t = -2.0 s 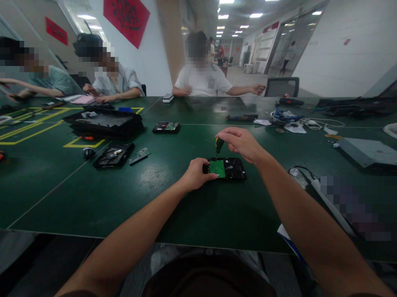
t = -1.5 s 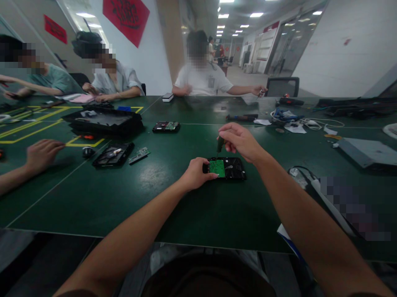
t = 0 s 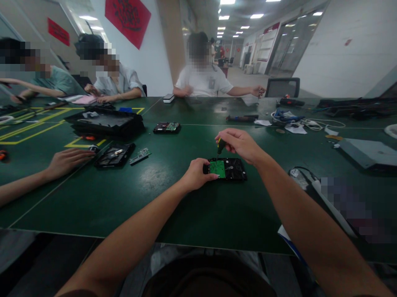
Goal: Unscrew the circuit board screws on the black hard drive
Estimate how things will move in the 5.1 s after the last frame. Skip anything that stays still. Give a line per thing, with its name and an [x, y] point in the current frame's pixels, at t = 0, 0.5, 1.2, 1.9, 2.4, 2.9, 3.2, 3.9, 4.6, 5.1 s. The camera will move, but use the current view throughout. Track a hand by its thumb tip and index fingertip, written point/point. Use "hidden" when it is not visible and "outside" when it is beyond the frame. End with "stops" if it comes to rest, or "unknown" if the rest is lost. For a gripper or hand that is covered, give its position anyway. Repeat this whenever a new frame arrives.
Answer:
right hand: [219, 133]/[217, 139] [219, 131]/[212, 137] [215, 135]/[212, 144] [226, 129]/[219, 138] [228, 130]/[225, 137] [228, 128]/[221, 138] stops

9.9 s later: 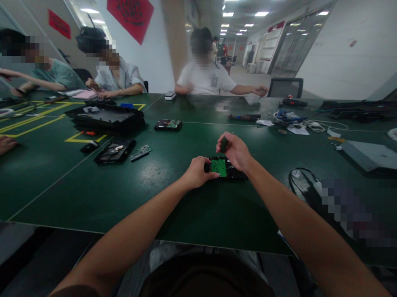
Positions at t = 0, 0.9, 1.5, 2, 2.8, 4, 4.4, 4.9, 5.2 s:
right hand: [226, 131]/[222, 139] [227, 132]/[222, 141] [230, 130]/[223, 140] [236, 126]/[221, 139] [227, 131]/[220, 140] stops

